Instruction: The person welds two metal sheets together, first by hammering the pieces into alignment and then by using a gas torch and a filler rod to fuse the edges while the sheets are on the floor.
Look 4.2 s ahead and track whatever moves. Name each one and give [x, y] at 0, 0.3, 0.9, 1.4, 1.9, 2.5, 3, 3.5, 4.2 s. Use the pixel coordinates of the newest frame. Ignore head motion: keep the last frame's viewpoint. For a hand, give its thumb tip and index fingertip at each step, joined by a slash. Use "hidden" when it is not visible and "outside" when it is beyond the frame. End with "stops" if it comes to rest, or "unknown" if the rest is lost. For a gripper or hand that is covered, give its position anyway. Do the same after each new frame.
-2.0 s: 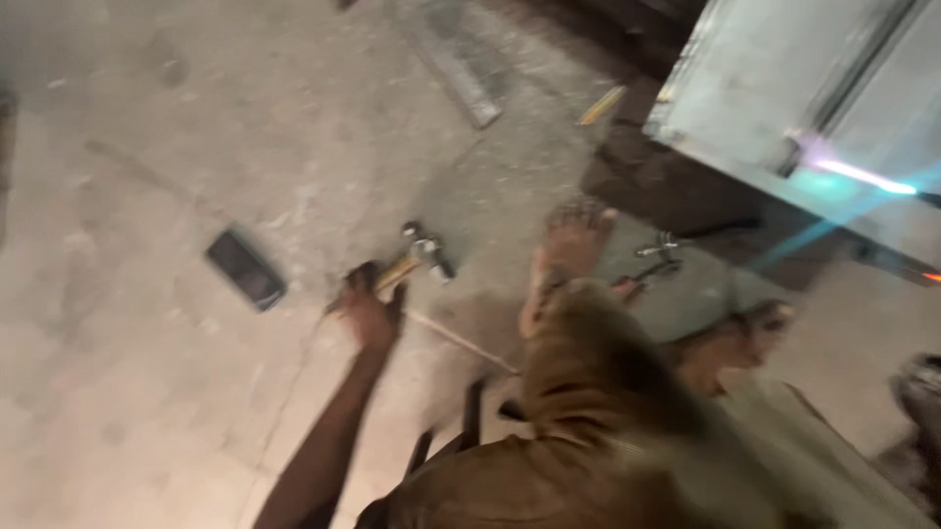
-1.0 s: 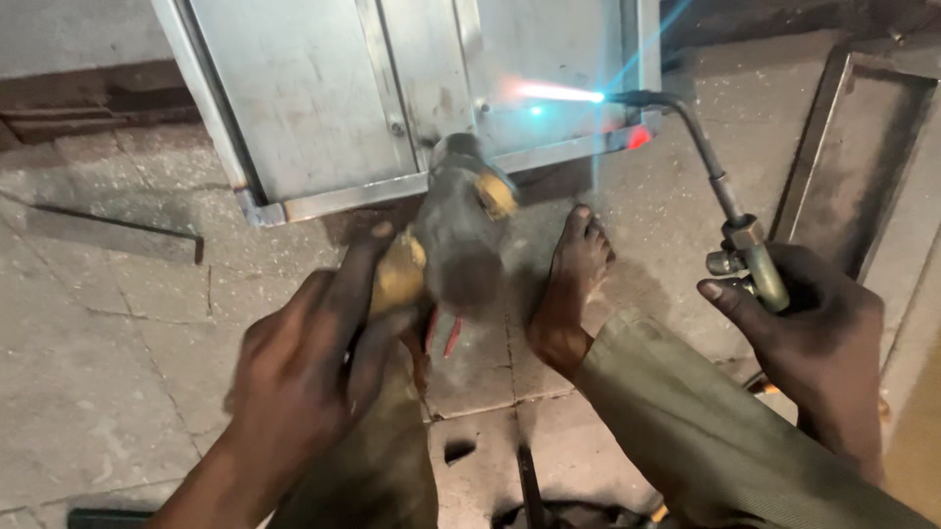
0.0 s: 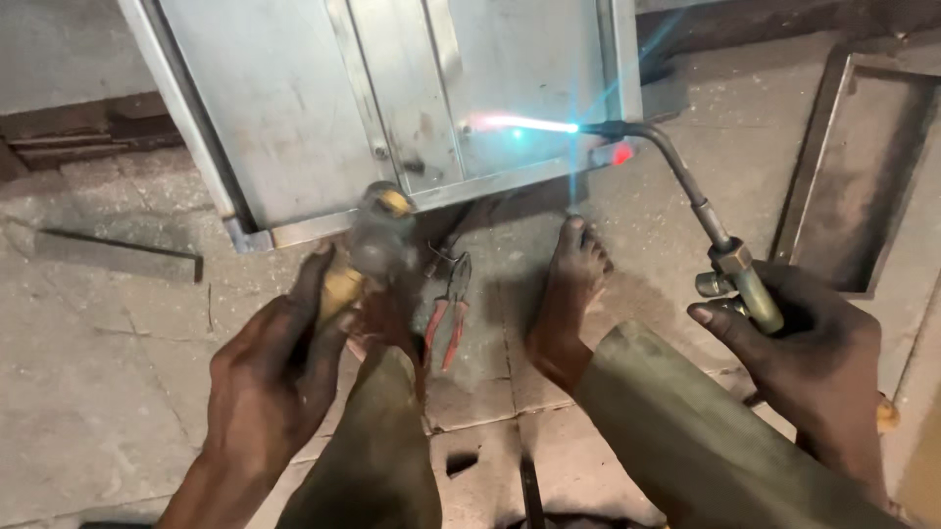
ball-peen hammer with wooden handle: [338, 294] [361, 272] [438, 261] [303, 392] stops
gas welding torch: [709, 223] [705, 225] [711, 211] [669, 222] [670, 201] [642, 240] [639, 249] [632, 250] [630, 249]
left hand: [345, 307]/[320, 238] [372, 301]/[345, 226] [441, 307]/[429, 221] [313, 414]/[294, 370] [303, 273]/[299, 254] [299, 346]/[290, 333] [410, 239]/[400, 217] [415, 234]/[406, 216] [406, 238]/[394, 222]
right hand: [703, 307]/[736, 262] [695, 310]/[727, 263] [696, 302]/[730, 253] [683, 293]/[697, 262] [676, 277]/[689, 253] [663, 311]/[681, 285] [662, 311]/[673, 288] [661, 311]/[668, 288] [656, 311]/[666, 291]

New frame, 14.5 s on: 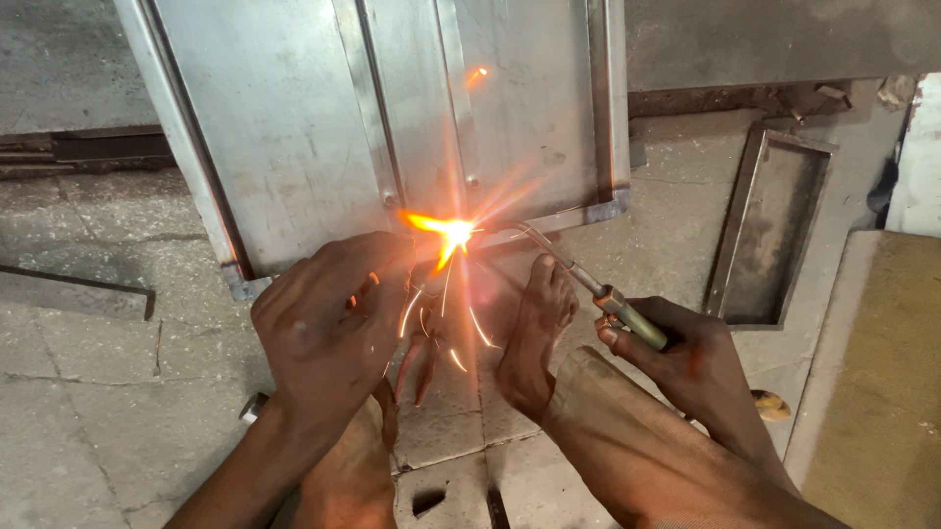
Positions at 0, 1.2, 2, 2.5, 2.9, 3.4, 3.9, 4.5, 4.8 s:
gas welding torch: [587, 281] [576, 276] [567, 277] stops
thin filler rod: [428, 238] [387, 244] [388, 243] [383, 242] [390, 241] [386, 243] [387, 246] [386, 244] [384, 238]
left hand: [398, 264]/[398, 245] [358, 265]/[344, 247] [359, 267]/[353, 245] [358, 266]/[344, 243] [362, 263]/[355, 248] [360, 258]/[353, 245] [360, 264]/[354, 248] stops
right hand: [605, 335]/[615, 313] [599, 329]/[608, 301] [590, 332]/[597, 303] [592, 331]/[600, 304] [590, 329]/[599, 299] stops

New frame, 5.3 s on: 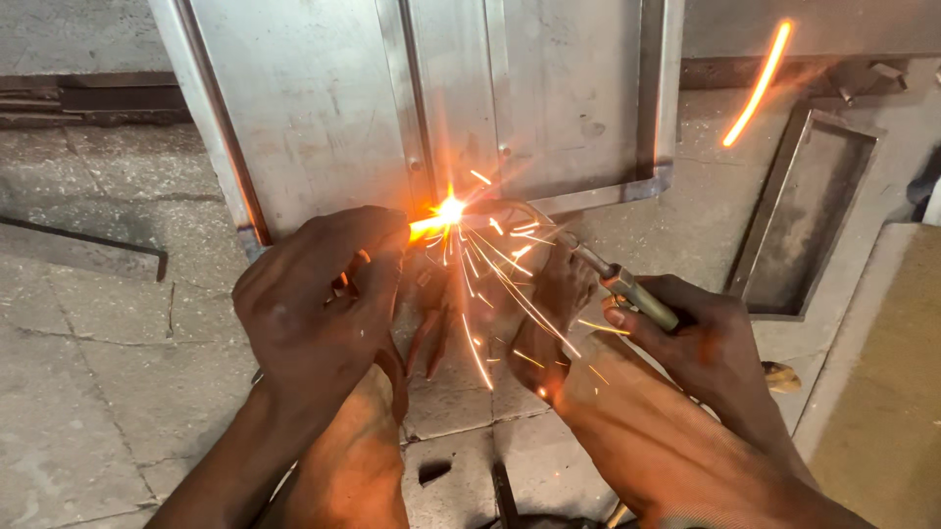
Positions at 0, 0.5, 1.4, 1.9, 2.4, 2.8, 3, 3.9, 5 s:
left hand: [391, 237]/[385, 223] [388, 247]/[393, 221] [394, 247]/[395, 226] [388, 249]/[392, 225] [382, 249]/[393, 223] [386, 245]/[403, 225] [385, 249]/[396, 223] [389, 248]/[404, 226] [370, 240]/[360, 221]

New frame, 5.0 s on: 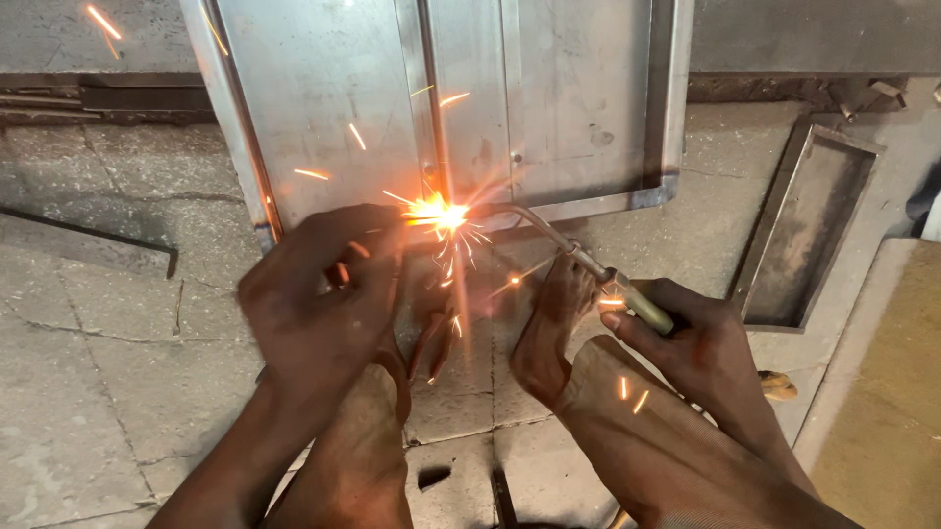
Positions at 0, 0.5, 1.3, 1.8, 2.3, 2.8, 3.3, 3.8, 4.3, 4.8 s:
gas welding torch: [588, 263] [821, 211] [840, 251] [829, 266] [859, 266] [734, 269] [584, 271] [531, 290] stops
ribbed sheet metal panel: [453, 109] [453, 109] outside hidden outside outside [424, 120] stops
thin filler rod: [419, 222] hidden hidden hidden hidden [128, 329] [127, 333] [127, 337] [228, 341] [254, 325]
left hand: [381, 229]/[373, 211] [218, 253]/[238, 260] outside unknown
right hand: [609, 317]/[617, 291] [697, 293]/[716, 271] [777, 313]/[777, 315] [785, 306]/[789, 308] [783, 314]/[780, 308] [752, 321]/[767, 301] [602, 343]/[621, 303] [550, 350]/[567, 312] [546, 354]/[558, 313] [545, 370]/[550, 317]

